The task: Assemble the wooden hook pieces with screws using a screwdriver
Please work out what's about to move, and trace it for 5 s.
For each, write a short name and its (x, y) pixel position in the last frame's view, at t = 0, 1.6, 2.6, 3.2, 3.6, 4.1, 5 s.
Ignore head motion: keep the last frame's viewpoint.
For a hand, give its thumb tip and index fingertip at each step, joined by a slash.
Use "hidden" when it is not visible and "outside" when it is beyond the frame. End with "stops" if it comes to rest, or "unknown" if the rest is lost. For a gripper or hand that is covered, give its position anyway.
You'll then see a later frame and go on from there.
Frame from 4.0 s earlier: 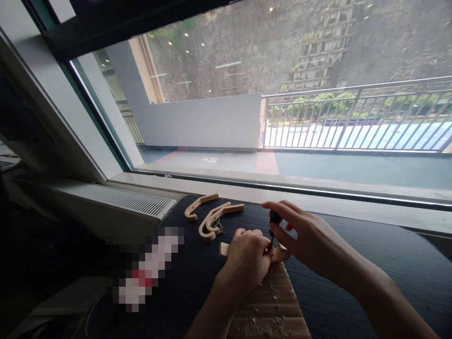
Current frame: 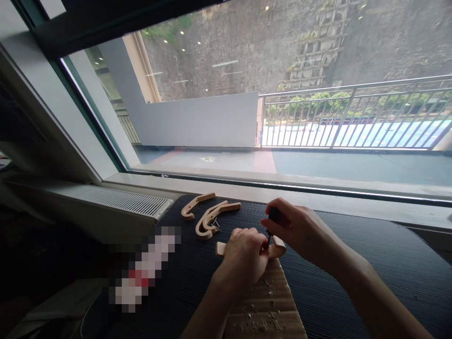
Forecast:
black-handled screwdriver: (272, 221) (273, 223) (272, 224) (273, 245) (260, 245) (263, 246) (268, 244)
right hand: (265, 222)/(268, 217) (274, 226)/(267, 219) (272, 227)/(267, 220) (287, 250)/(281, 249) (271, 260)/(270, 251) (281, 258)/(272, 245) (281, 249)/(273, 241)

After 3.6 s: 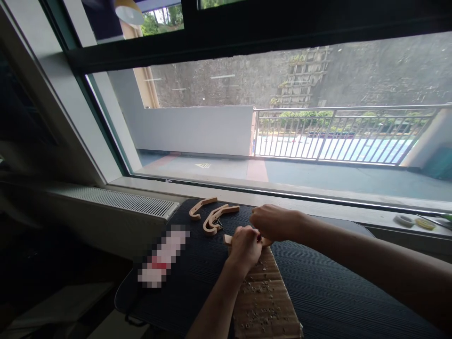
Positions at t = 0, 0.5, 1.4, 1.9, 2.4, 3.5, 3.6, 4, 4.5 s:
right hand: (266, 239)/(265, 234) (273, 236)/(267, 230) (273, 231)/(268, 227) (274, 232)/(269, 228) (271, 224)/(266, 224) (269, 225)/(266, 225) stops

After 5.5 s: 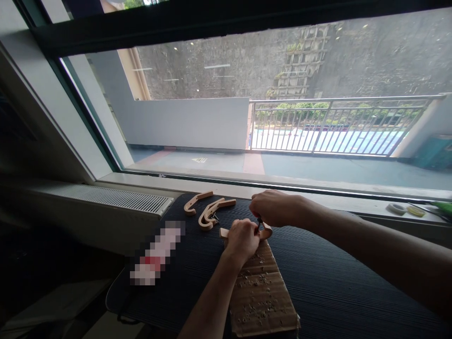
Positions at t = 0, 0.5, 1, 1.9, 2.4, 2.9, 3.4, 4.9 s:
left hand: (259, 231)/(259, 237) (259, 231)/(260, 237) (260, 231)/(260, 236) (258, 231)/(259, 237) (257, 230)/(260, 237) (251, 235)/(251, 243) (250, 224)/(255, 226) (259, 232)/(259, 237)
right hand: (268, 219)/(262, 220) (269, 219)/(264, 218) (270, 222)/(264, 220) (265, 233)/(268, 226) (269, 220)/(265, 222) (271, 220)/(267, 223) (267, 221)/(261, 225) (265, 217)/(264, 218)

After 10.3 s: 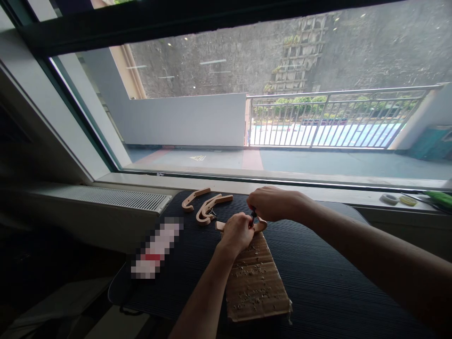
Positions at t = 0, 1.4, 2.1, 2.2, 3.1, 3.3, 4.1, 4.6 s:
black-handled screwdriver: (254, 214) (254, 208) (255, 211) (254, 206) (252, 206) (257, 197) (268, 213) (263, 218)
right hand: (261, 213)/(257, 216) (262, 209)/(255, 210) (257, 207)/(259, 211) (257, 209)/(255, 209) (252, 212)/(254, 211) (253, 200)/(258, 201) (263, 219)/(260, 215) (258, 223)/(258, 228)

